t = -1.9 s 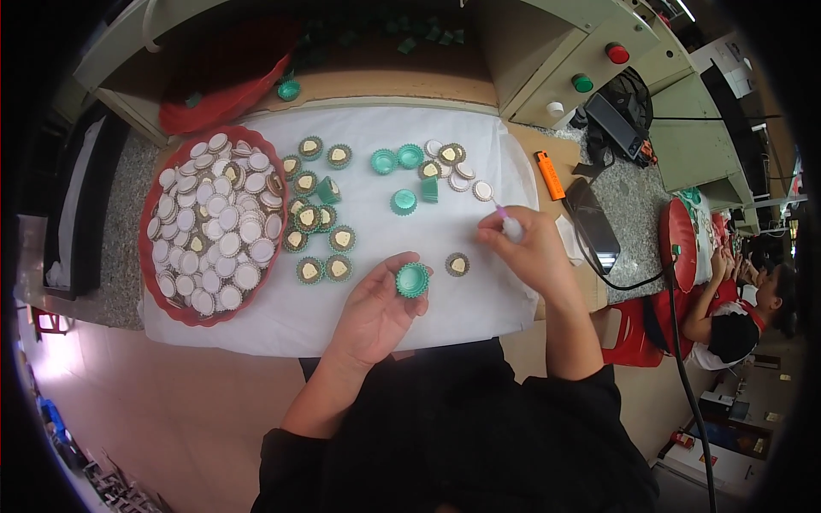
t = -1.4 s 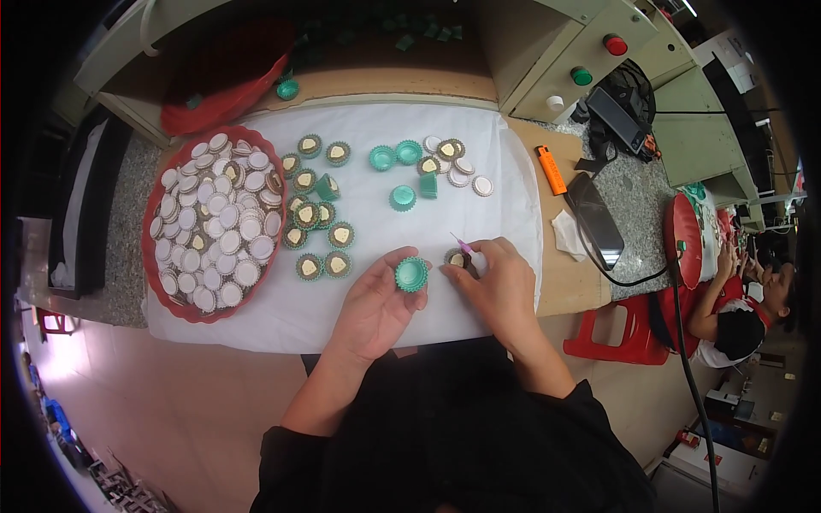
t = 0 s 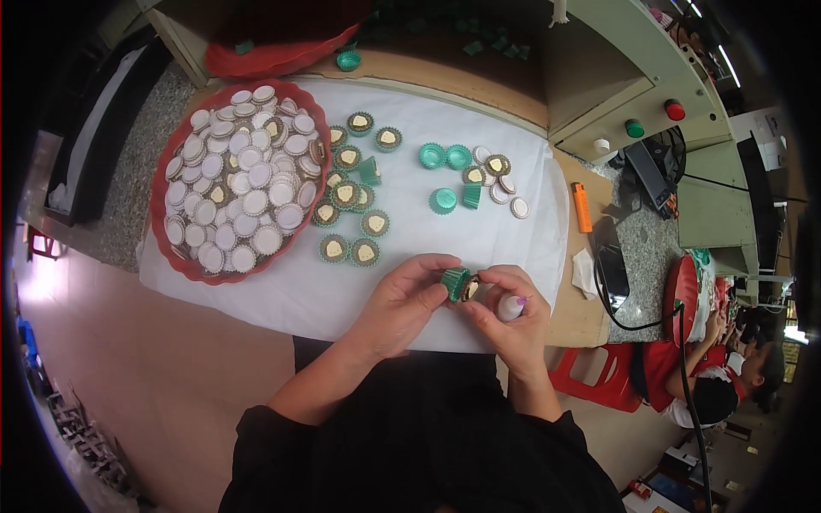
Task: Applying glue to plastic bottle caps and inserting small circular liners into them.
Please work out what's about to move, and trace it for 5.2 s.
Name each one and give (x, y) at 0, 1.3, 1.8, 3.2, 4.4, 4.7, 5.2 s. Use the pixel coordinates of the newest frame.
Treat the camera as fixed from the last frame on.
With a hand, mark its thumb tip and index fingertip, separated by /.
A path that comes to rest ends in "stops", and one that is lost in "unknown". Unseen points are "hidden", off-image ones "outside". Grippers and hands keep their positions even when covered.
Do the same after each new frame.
small glue bottle with purple nozzle: (511, 307) (488, 302) hidden (469, 311) (500, 281) (502, 283) (493, 285)
green fluted plastic cap: (454, 283) (443, 279) (441, 278) (435, 274) (445, 268) stops
round gold liner with cream center: (471, 290) (455, 284) hidden (438, 277) (446, 269) (450, 275) (443, 274)
left hand: (444, 289)/(458, 264) (427, 277)/(446, 258) (426, 277)/(445, 259) (443, 277)/(451, 261) (439, 266)/(444, 249) (448, 277)/(453, 264) (446, 270)/(448, 256)

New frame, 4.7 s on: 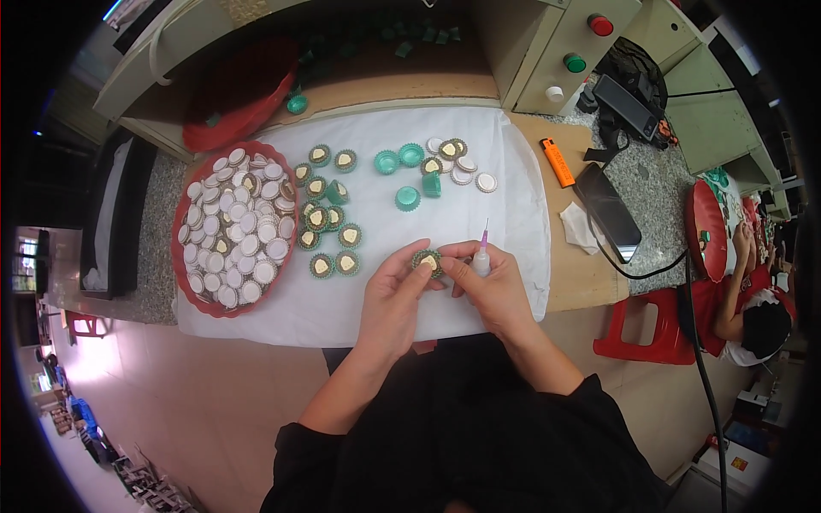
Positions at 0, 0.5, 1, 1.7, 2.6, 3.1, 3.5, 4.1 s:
small glue bottle with purple nozzle: (481, 259) (476, 263) (471, 262) (471, 264) (484, 260) (467, 246) (465, 254) (485, 240)
green fluted plastic cap: (427, 263) (424, 264) (424, 264) (430, 267) (249, 105) (401, 237) (418, 259) (234, 119)
round gold liner with cream center: (428, 264) (424, 266) (424, 265) (430, 268) (249, 105) (401, 237) (418, 259) (234, 119)
left hand: (426, 267)/(430, 253) (424, 260)/(427, 247) (429, 269)/(428, 247) (431, 268)/(431, 252) (252, 103)/(249, 98) (409, 242)/(411, 209) (423, 269)/(427, 246) (240, 120)/(234, 113)
right hand: (447, 265)/(442, 256) (442, 269)/(440, 259) (440, 269)/(437, 261) (438, 274)/(439, 261) (458, 267)/(454, 267) (435, 253)/(424, 236) (432, 262)/(423, 253) (464, 246)/(455, 244)

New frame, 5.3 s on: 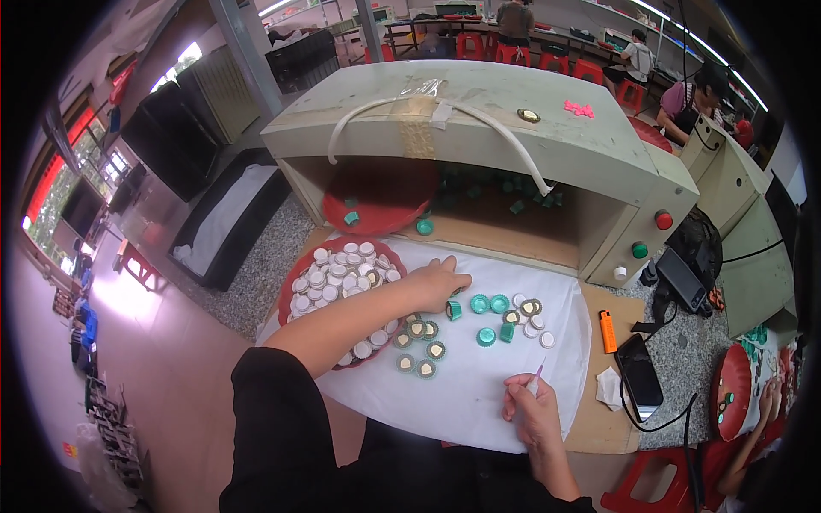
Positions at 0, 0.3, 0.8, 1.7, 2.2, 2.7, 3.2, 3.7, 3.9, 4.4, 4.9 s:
handful of green caps with gold liners: (446, 283) (449, 258) (373, 195) (366, 206) (362, 213) stops
handful of green caps with gold liners: (427, 336) (427, 336) (427, 336) (427, 336) (438, 330) (446, 326) (384, 185) hidden hidden hidden hidden
handful of green caps with gold liners: (414, 363) (414, 363) (414, 363) (414, 363) (414, 363) (414, 363) (414, 363) (416, 357) (417, 360) (426, 364) (445, 334)
left hand: (442, 306)/(465, 292) (446, 273)/(459, 257) (396, 204)/(390, 187) (395, 208)/(400, 193) (442, 378)/(460, 329) (444, 352)/(453, 332) (401, 195)/(382, 182) (410, 355)/(414, 346) (419, 355)/(424, 348) (431, 377)/(439, 336) (455, 333)/(456, 307)

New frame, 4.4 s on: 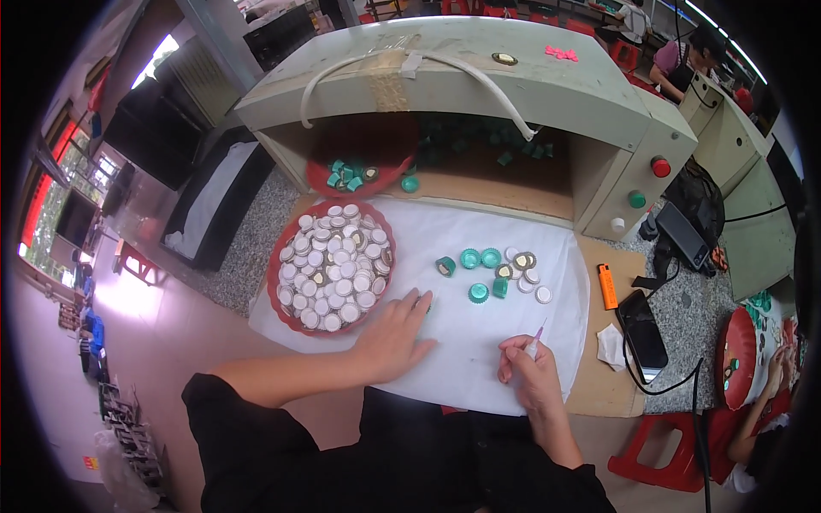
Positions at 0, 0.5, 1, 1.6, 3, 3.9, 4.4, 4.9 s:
small glue bottle with purple nozzle: (531, 349) (528, 353) (531, 351) (526, 352) (528, 345) (513, 356) (510, 354) (507, 353)
green fluted plastic cap: (499, 287) (499, 287) (499, 287) (499, 287) (469, 335) stops
green cap with gold liner: (445, 267) (449, 267) (438, 224) hidden hidden hidden hidden hidden
handful of green caps with gold liners: (408, 327) (428, 295) (421, 234) hidden hidden hidden hidden hidden
left hand: (423, 342)/(429, 298) (446, 294)/(446, 267) (434, 238)/(437, 224) (427, 207)/(428, 183) (454, 331)/(475, 318) (447, 325)/(472, 316) stops
right hand: (512, 352)/(505, 349) (510, 358)/(503, 355) (510, 356)/(503, 354) (506, 356)/(499, 354) (533, 348)/(536, 332) (498, 362)/(517, 345) stops

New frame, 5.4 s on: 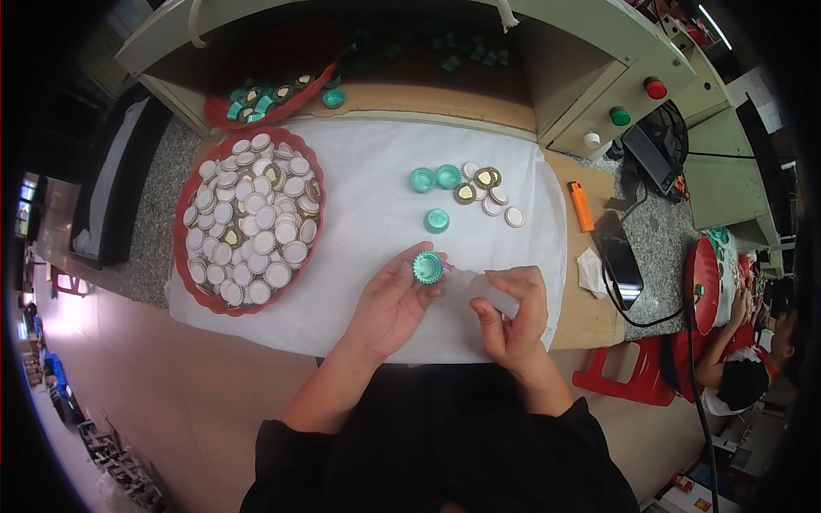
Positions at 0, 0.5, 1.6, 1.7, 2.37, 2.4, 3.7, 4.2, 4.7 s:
small glue bottle with purple nozzle: (490, 292) (494, 294) (497, 285) (497, 285) (495, 281) (496, 282) (552, 224) (543, 209) (547, 246)
green fluted plastic cap: (427, 268) (431, 271) (431, 273) (431, 274) (432, 278) (433, 279) (446, 267) stops
round gold liner with white back: (514, 217) (514, 217) (514, 217) (514, 217) (514, 217) (514, 217) (514, 217) (520, 211) (516, 251)
left hand: (404, 264)/(430, 248) (411, 269)/(430, 248) (412, 267)/(441, 255) (412, 267)/(441, 255) (410, 268)/(442, 256) (410, 268)/(442, 257) (427, 261)/(449, 248) stops
right hand: (473, 301)/(497, 280) (480, 305)/(505, 283) (485, 293)/(502, 277) (483, 293)/(500, 276) (483, 290)/(496, 271) (484, 290)/(496, 270) (553, 222)/(548, 208) (528, 220)/(533, 211) (525, 263)/(536, 244)

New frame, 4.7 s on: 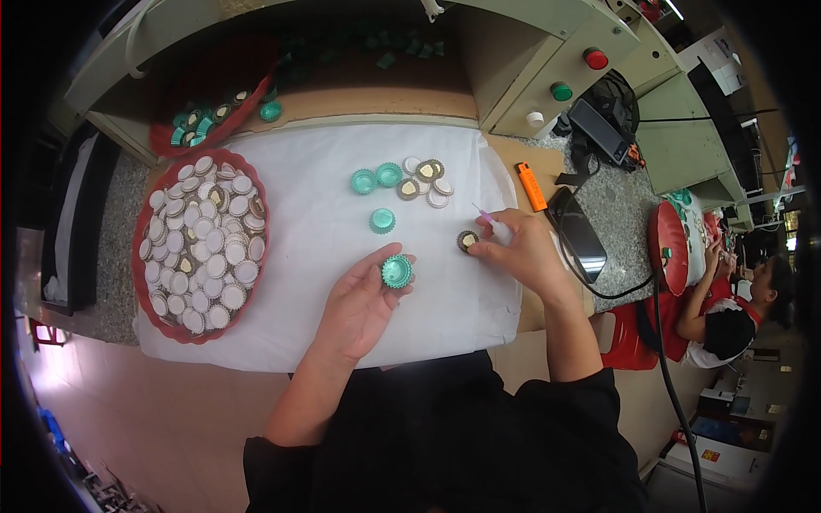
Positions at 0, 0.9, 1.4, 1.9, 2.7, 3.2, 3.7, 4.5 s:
small glue bottle with purple nozzle: (500, 231) (501, 241) (454, 281) (443, 286) (439, 285) (452, 286) (446, 287) (425, 283)
round gold liner with white back: (468, 240) (467, 242) (414, 271) (407, 273) (406, 272) (411, 277) (408, 276) (398, 266)
left hand: (374, 267)/(399, 250) (375, 267)/(399, 249) (375, 271)/(394, 248) (380, 272)/(398, 250) (383, 273)/(399, 252) (394, 283)/(401, 253) (391, 282)/(404, 255) (400, 277)/(397, 249)
right hand: (479, 251)/(489, 230) (471, 259)/(479, 239) (413, 287)/(426, 267) (405, 289)/(424, 267) (403, 288)/(425, 268) (411, 294)/(429, 274) (408, 290)/(427, 268) (404, 287)/(418, 265)

